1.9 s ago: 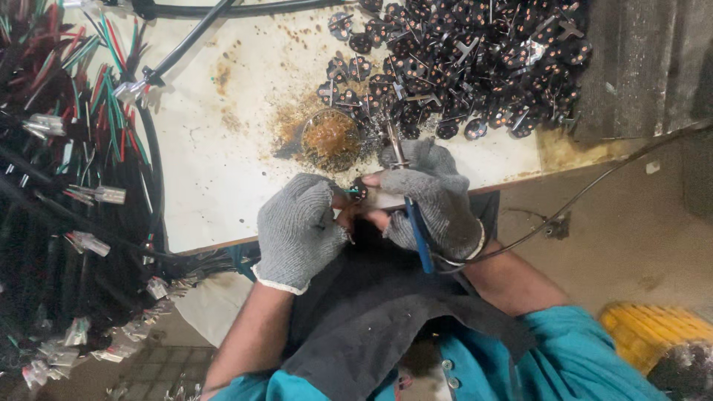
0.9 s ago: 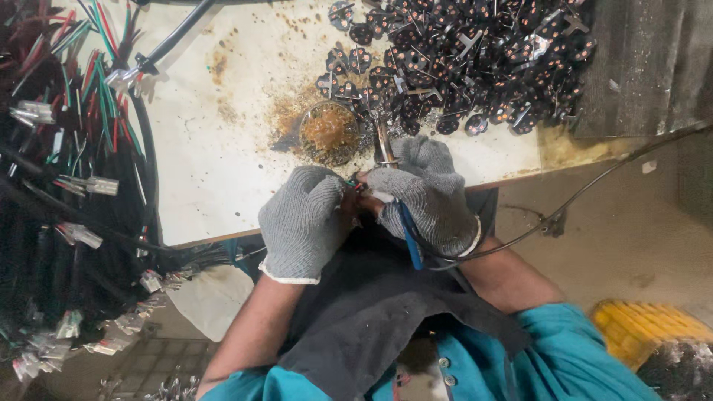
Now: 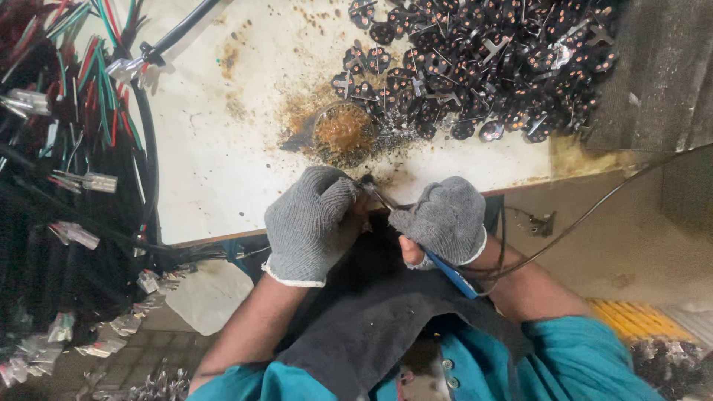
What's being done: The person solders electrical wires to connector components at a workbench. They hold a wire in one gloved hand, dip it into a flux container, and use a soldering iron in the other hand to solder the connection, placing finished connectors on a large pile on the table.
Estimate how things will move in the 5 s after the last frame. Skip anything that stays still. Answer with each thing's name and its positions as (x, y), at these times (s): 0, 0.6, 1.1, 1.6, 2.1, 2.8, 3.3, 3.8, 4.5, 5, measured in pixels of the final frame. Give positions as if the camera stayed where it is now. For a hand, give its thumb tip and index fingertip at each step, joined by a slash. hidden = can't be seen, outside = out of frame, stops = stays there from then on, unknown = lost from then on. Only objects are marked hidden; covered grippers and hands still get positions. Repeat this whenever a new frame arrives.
blue-handled soldering iron: (421, 243) (420, 240) (420, 243) (422, 245) (468, 206) (467, 198) (425, 171) (413, 195) (434, 195) (429, 209)
black cable with red and green wires: (352, 189) (354, 189) (354, 189) (354, 190) (357, 191) (357, 189) (356, 186) (357, 187) (355, 186) (359, 202)
round black connector: (367, 184) (366, 182) (367, 183) (367, 183) (366, 183) (367, 183) (365, 181) (367, 181) (366, 182) (378, 197)
round black connector: hidden hidden hidden hidden hidden (416, 161) (394, 156) (394, 167) stops
right hand: (403, 244)/(399, 222) (403, 240)/(400, 218) (407, 246)/(399, 232) (407, 246)/(400, 224) (431, 224)/(436, 209) (425, 179)/(428, 170) (404, 168)/(403, 154) (389, 191)/(379, 189) (392, 178)/(397, 170) (374, 213)/(381, 191)

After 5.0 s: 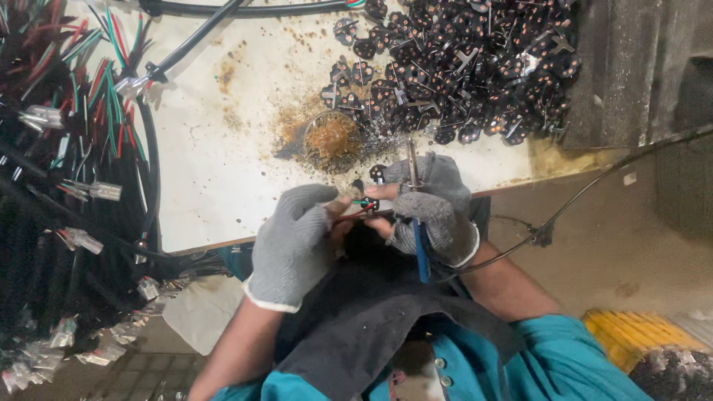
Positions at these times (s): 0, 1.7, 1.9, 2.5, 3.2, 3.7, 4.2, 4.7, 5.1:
blue-handled soldering iron: (418, 214) (411, 197) (475, 218) (466, 239) (428, 231) (451, 240) (439, 218) (435, 219) (429, 220)
black cable with red and green wires: (350, 208) (171, 20) stops
black cable with red and green wires: hidden hidden (370, 235) (350, 241) (353, 251) (343, 245) (343, 236) (345, 237) (339, 238)
round black connector: (379, 174) (364, 185) stops
left hand: (345, 222)/(341, 199) (26, 290)/outside (293, 262)/(294, 257) (281, 284)/(288, 270) (356, 252)/(348, 252) (365, 247)/(365, 218) (364, 240)/(354, 233) stops
right hand: (366, 220)/(371, 198) (365, 193)/(380, 191) (402, 234)/(411, 218) (400, 226)/(402, 225) (373, 244)/(377, 237) (385, 247)/(393, 245) (379, 235)/(385, 224) (377, 226)/(382, 222) (374, 223)/(378, 220)

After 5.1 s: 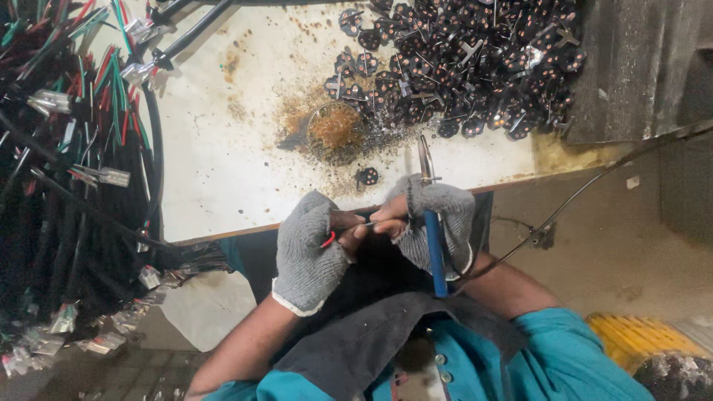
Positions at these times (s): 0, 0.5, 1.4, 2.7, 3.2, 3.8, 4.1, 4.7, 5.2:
blue-handled soldering iron: (431, 216) (448, 207) (403, 202) (413, 247) (411, 249) (421, 247) (411, 253) (418, 246) (426, 203)
black cable with red and green wires: (341, 233) (328, 252) (295, 217) (346, 214) (348, 215) (348, 212) (349, 214) (349, 211) (347, 208)
left hand: (364, 232)/(356, 224) (344, 215)/(334, 213) (324, 195)/(313, 199) (347, 217)/(348, 199) (348, 217)/(345, 200) (351, 214)/(350, 196) stops
right hand: (376, 218)/(380, 216) (388, 202)/(393, 202) (365, 205)/(379, 194) (397, 249)/(392, 235) (396, 251)/(398, 244) (405, 249)/(397, 228) (398, 264)/(397, 255) (401, 250)/(393, 234) (388, 194)/(385, 188)

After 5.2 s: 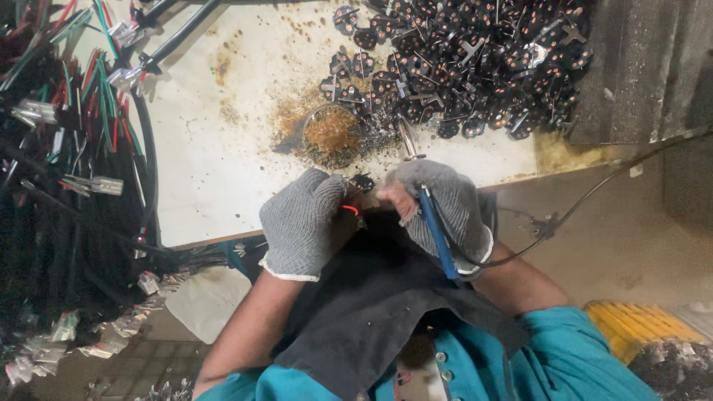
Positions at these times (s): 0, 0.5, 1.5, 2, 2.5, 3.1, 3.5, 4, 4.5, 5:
blue-handled soldering iron: (427, 200) (414, 194) (423, 212) (430, 218) (437, 225) (425, 205) (426, 207) (458, 192) (436, 198) (427, 199)
black cable with red and green wires: (346, 206) (349, 204) (354, 220) (357, 227) (352, 220) (349, 224) (349, 225) (278, 174) (277, 156) (273, 182)
round black connector: (363, 183) (361, 181) (369, 198) (375, 206) (357, 185) (354, 188) (354, 191) (266, 135) (267, 115) (262, 140)
left hand: (352, 208)/(347, 194) (351, 209)/(348, 193) (342, 241)/(345, 225) (347, 249)/(351, 231) (356, 233)/(353, 227) (356, 244)/(358, 233) (368, 246)/(361, 231) (307, 177)/(295, 185) (300, 152)/(289, 157) (315, 175)/(297, 190)
right hand: (387, 192)/(384, 185) (380, 189)/(372, 179) (366, 214)/(377, 209) (371, 230)/(381, 226) (376, 232)/(385, 226) (375, 240)/(387, 228) (377, 240)/(389, 230) (396, 183)/(401, 181) (386, 181)/(393, 180) (379, 189)/(391, 184)

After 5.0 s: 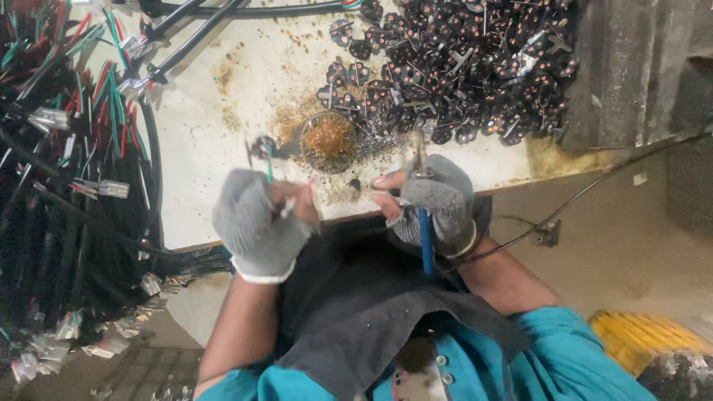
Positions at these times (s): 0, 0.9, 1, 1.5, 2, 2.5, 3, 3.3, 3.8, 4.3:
blue-handled soldering iron: (423, 205) (393, 211) (395, 208) (392, 209) (392, 208) (417, 244) (412, 246) (412, 246) (425, 243) (420, 247)
black cable with red and green wires: (274, 188) (338, 202) (338, 198) (341, 197) (343, 196) (347, 196) stops
round black connector: (263, 147) (355, 197) (354, 196) (354, 194) stops
left hand: (315, 182)/(297, 195) (341, 221)/(337, 213) (342, 211)/(338, 207) (347, 210)/(342, 206) (348, 211)/(341, 208) (348, 210)/(338, 207) (354, 213)/(341, 208) stops
right hand: (377, 195)/(388, 190) (360, 203)/(358, 190) (359, 205)/(361, 190) (364, 210)/(363, 189) (362, 209)/(361, 189) (391, 239)/(386, 226) (393, 251)/(388, 240) (395, 244)/(388, 227) (405, 244)/(397, 224) (404, 244)/(390, 228)

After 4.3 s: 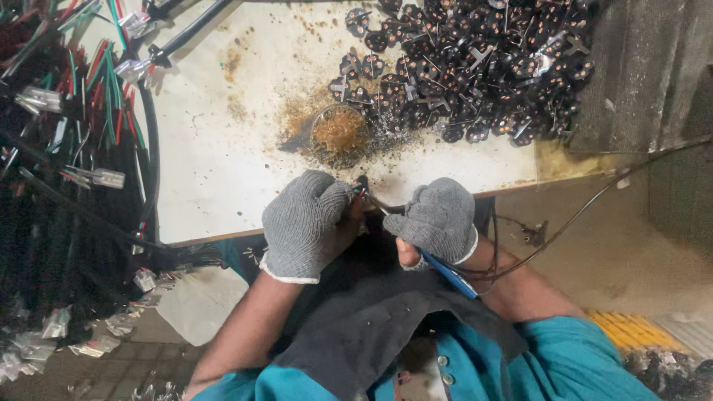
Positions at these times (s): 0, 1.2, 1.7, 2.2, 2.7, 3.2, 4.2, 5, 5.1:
blue-handled soldering iron: (419, 245) (496, 150) (495, 158) (496, 156) (466, 169) (414, 169) (403, 214) (413, 200) (413, 199)
round black connector: (452, 133) (450, 129) (445, 136) (432, 147) (417, 166) (382, 158) (385, 172) (383, 167) (383, 166)
left hand: (359, 206)/(345, 203) (357, 197)/(344, 199) (357, 195)/(343, 198) (358, 194)/(343, 198) (354, 189)/(343, 193) (355, 192)/(345, 193) (356, 187)/(346, 190) (359, 202)/(344, 200) (357, 212)/(353, 202)
right hand: (402, 242)/(389, 226) (454, 139)/(466, 132) (452, 144)/(468, 139) (432, 159)/(461, 150) (427, 168)/(428, 160) (391, 167)/(389, 159) (383, 211)/(383, 197) (359, 221)/(365, 188) (365, 214)/(372, 186)

